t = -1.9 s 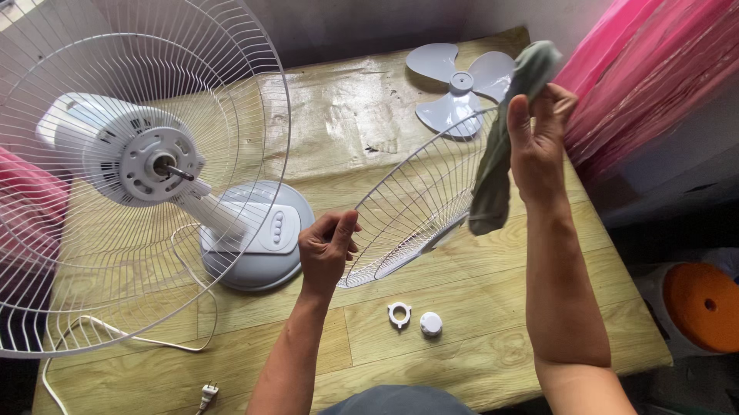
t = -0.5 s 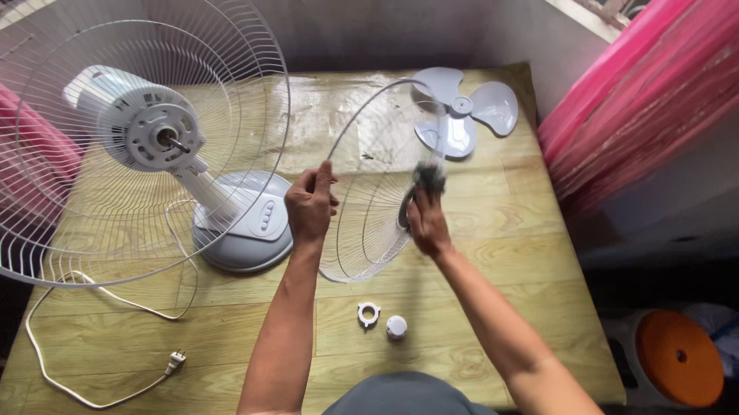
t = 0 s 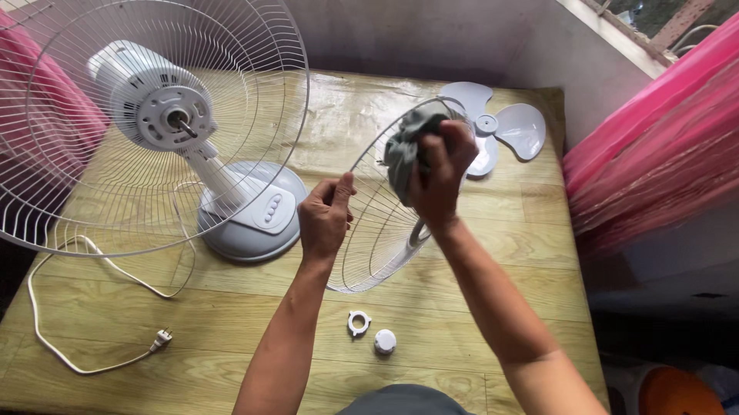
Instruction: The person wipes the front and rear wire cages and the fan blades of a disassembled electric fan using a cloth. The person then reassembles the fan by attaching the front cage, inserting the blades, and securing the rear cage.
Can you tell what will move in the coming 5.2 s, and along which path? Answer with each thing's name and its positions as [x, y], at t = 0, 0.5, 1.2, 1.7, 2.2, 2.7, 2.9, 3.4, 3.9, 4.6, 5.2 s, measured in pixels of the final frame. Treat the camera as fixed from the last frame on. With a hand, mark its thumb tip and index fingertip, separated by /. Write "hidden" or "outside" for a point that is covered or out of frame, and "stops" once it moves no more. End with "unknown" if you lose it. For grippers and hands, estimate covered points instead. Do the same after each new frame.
gray-green cloth: [408, 150] [408, 142] [455, 104] [426, 210] [460, 167] [432, 205] [422, 231] [440, 216] [561, 183] [498, 154] [486, 138]
front wire cage with round badge: [395, 198] [400, 190] [404, 185] [400, 179] [404, 179] [409, 181] [401, 181] [414, 178] [437, 166] [446, 204] [438, 199]
left hand: [350, 176]/[356, 192] [356, 174]/[359, 192] [354, 176]/[358, 195] [335, 170]/[341, 190] [336, 173]/[342, 192] [347, 172]/[351, 191] [334, 170]/[341, 190] [354, 194]/[363, 212] [317, 192]/[285, 169] [379, 177]/[372, 196] [372, 177]/[367, 196]
right hand: [411, 153]/[423, 142] [400, 176]/[400, 152] [460, 98]/[450, 105] [414, 215]/[433, 190] [469, 166]/[459, 160] [426, 210]/[437, 191] [428, 223]/[443, 206] [453, 199]/[444, 191] [574, 156]/[552, 163] [408, 169]/[418, 148] [488, 154]/[478, 141]

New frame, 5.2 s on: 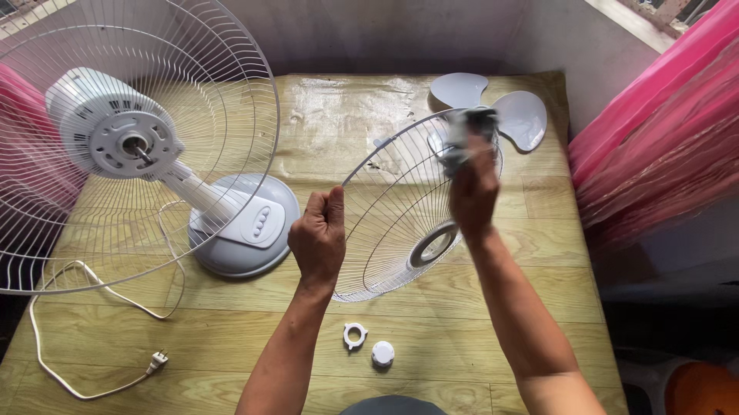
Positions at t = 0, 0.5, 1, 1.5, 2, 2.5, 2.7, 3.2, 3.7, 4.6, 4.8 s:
gray-green cloth: [464, 136] [489, 134] [469, 155] [524, 135] [422, 214] [414, 226] [415, 198] [412, 238] [407, 187] [379, 231] [427, 204]
front wire cage with round badge: [413, 207] [412, 208] [402, 213] [408, 212] [405, 198] [406, 198] [412, 201] [395, 205] [393, 211] [387, 217] [382, 222]
left hand: [340, 190]/[339, 209] [334, 202]/[333, 219] [314, 205]/[317, 225] [315, 202]/[316, 221] [319, 185]/[322, 206] [324, 186]/[325, 206] [337, 189]/[336, 202] [325, 194]/[339, 208] [338, 203]/[366, 183] [327, 232]/[354, 214] [327, 236]/[350, 217]
right hand: [467, 153]/[457, 140] [491, 132]/[494, 127] [457, 172]/[454, 145] [544, 139]/[545, 98] [414, 233]/[418, 199] [388, 254]/[397, 224] [376, 226]/[376, 195] [413, 253]/[407, 242] [404, 199]/[425, 160] [392, 246]/[385, 227] [425, 212]/[425, 200]

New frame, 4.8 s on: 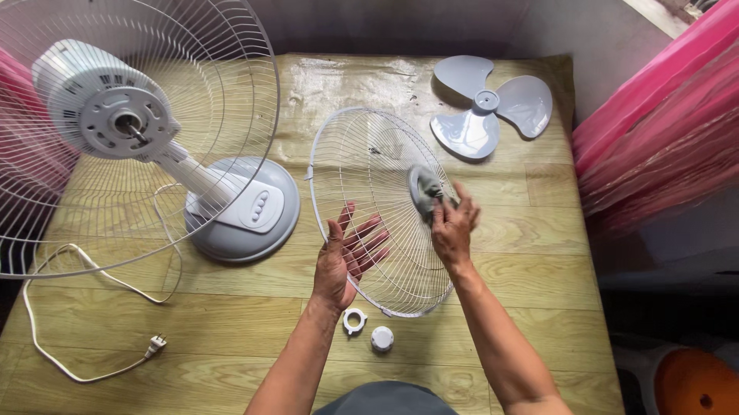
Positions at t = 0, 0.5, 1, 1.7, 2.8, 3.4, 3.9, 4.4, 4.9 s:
gray-green cloth: [430, 194] [420, 197] [428, 196] [406, 209] [357, 141] [457, 207] [350, 200] [429, 193] [417, 178]
front wire cage with round badge: [385, 211] [380, 208] [378, 205] [364, 205] [374, 192] [367, 197] [380, 190] [338, 191] [390, 208]
left hand: [329, 224]/[352, 206] [325, 222]/[345, 206] [312, 221]/[337, 211] [303, 231]/[305, 240] [314, 221]/[311, 234] [309, 220]/[307, 234] [331, 237]/[327, 212] [254, 239]/[293, 181] [331, 232]/[352, 207]
right hand: [428, 202]/[427, 190] [430, 202]/[430, 185] [395, 225]/[408, 187] [402, 225]/[402, 208] [342, 150]/[344, 127] [477, 192]/[462, 186] [354, 237]/[356, 198] [444, 168]/[432, 173] [408, 194]/[403, 185]

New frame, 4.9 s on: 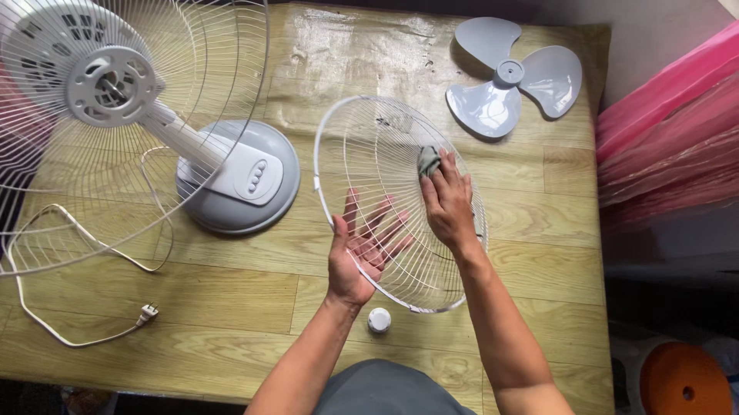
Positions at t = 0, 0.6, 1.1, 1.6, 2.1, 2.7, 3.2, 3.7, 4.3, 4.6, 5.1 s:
gray-green cloth: [430, 165] [412, 204] [405, 204] [384, 261] [393, 247] [353, 175] [351, 95] [345, 187] [500, 214] [414, 270] [511, 220]
front wire cage with round badge: [401, 203] [395, 200] [398, 218] [412, 207] stops
rear wire cage with slotted hub: [111, 88] [111, 88] [111, 88] [111, 88] [111, 88] [111, 88] [167, 103] [360, 157] [459, 200] [436, 168] [415, 189]
left hand: [333, 220]/[356, 192] [318, 206]/[328, 209] [336, 237]/[315, 228] [375, 264]/[368, 233] [357, 258]/[378, 226] [246, 209]/[219, 197] outside [215, 202]/[232, 182] [343, 228]/[346, 204] [337, 216]/[336, 194] [309, 220]/[319, 216]
right hand: [419, 182]/[414, 170] [395, 213]/[396, 196] [405, 214]/[402, 203] [387, 273]/[375, 269] [392, 256]/[402, 235] [356, 155]/[372, 135] [358, 49]/[370, 20] [343, 215]/[335, 191] [494, 218]/[515, 198] [415, 286]/[397, 279] [545, 212]/[546, 196]

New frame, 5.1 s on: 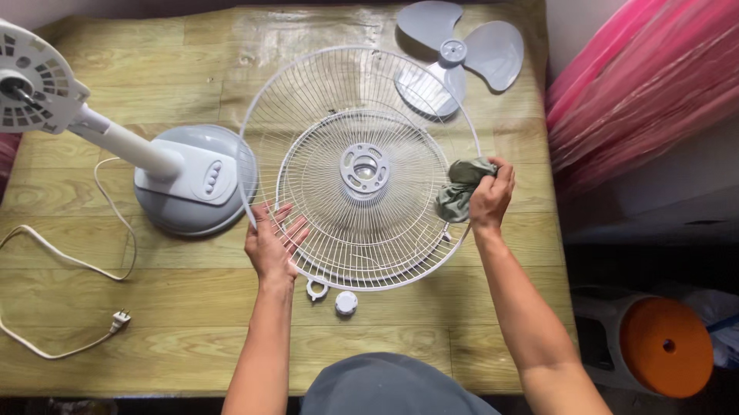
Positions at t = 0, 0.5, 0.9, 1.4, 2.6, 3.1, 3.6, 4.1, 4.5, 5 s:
gray-green cloth: [461, 189] [458, 187] [453, 191] [477, 159] [434, 168] [356, 210] [315, 205] [342, 199] [376, 208] [337, 154]
gray three-blade fan propeller: [453, 51] [453, 51] [453, 51] [453, 51] [329, 137] [311, 148] [308, 140] [279, 140] [285, 155] [289, 149]
left hand: [253, 207]/[270, 204] [279, 195]/[248, 193] [377, 245]/[374, 212] [390, 216]/[390, 185] [316, 154]/[322, 127] [323, 175]/[327, 158] [292, 148]/[336, 152] [260, 148]/[296, 137] [265, 160]/[292, 146] [267, 157]/[290, 141]
right hand: [491, 177]/[490, 161] [484, 169]/[480, 159] [477, 164]/[470, 166] [496, 118]/[493, 122] [423, 149]/[421, 138] [370, 179]/[378, 141] [313, 215]/[314, 186] [335, 221]/[331, 190] [367, 153]/[374, 175] [313, 183]/[330, 131]

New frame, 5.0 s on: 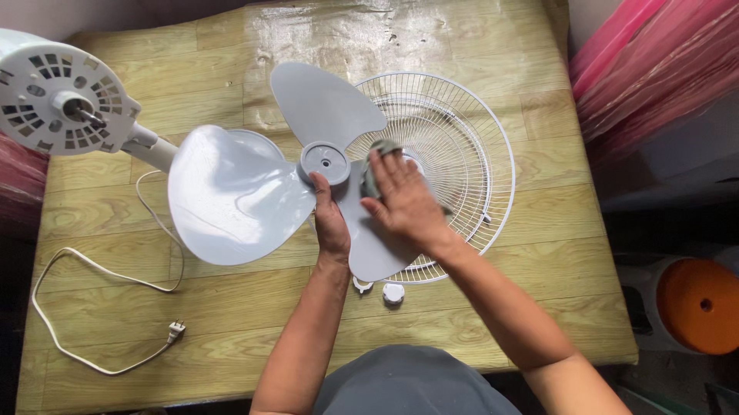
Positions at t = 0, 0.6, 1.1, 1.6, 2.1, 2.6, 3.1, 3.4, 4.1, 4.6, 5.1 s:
gray-green cloth: [381, 167] [419, 178] [394, 159] [426, 204] [392, 164] [400, 213] [423, 174] [398, 192] [484, 146] [403, 221] [416, 203]
gray three-blade fan propeller: [324, 164] [350, 184] [365, 212] [358, 222] [387, 217] [375, 168] [381, 204] [384, 203] [380, 178] [379, 140] [394, 156]
left hand: [309, 177]/[326, 156] [332, 186]/[367, 186] [358, 219]/[377, 215] [352, 225]/[371, 226] [376, 219]/[387, 220] [367, 180]/[382, 172] [382, 218]/[378, 178] [395, 221]/[402, 202] [371, 190]/[387, 205] [354, 199]/[358, 153] [371, 189]/[371, 175]
right hand: [359, 199]/[372, 145] [418, 166]/[413, 143] [393, 189]/[379, 161] [430, 219]/[427, 183] [393, 169]/[379, 137] [406, 178]/[402, 170] [420, 150]/[413, 117] [398, 171]/[386, 138] [500, 141]/[498, 128] [417, 271]/[388, 234] [403, 213]/[411, 179]

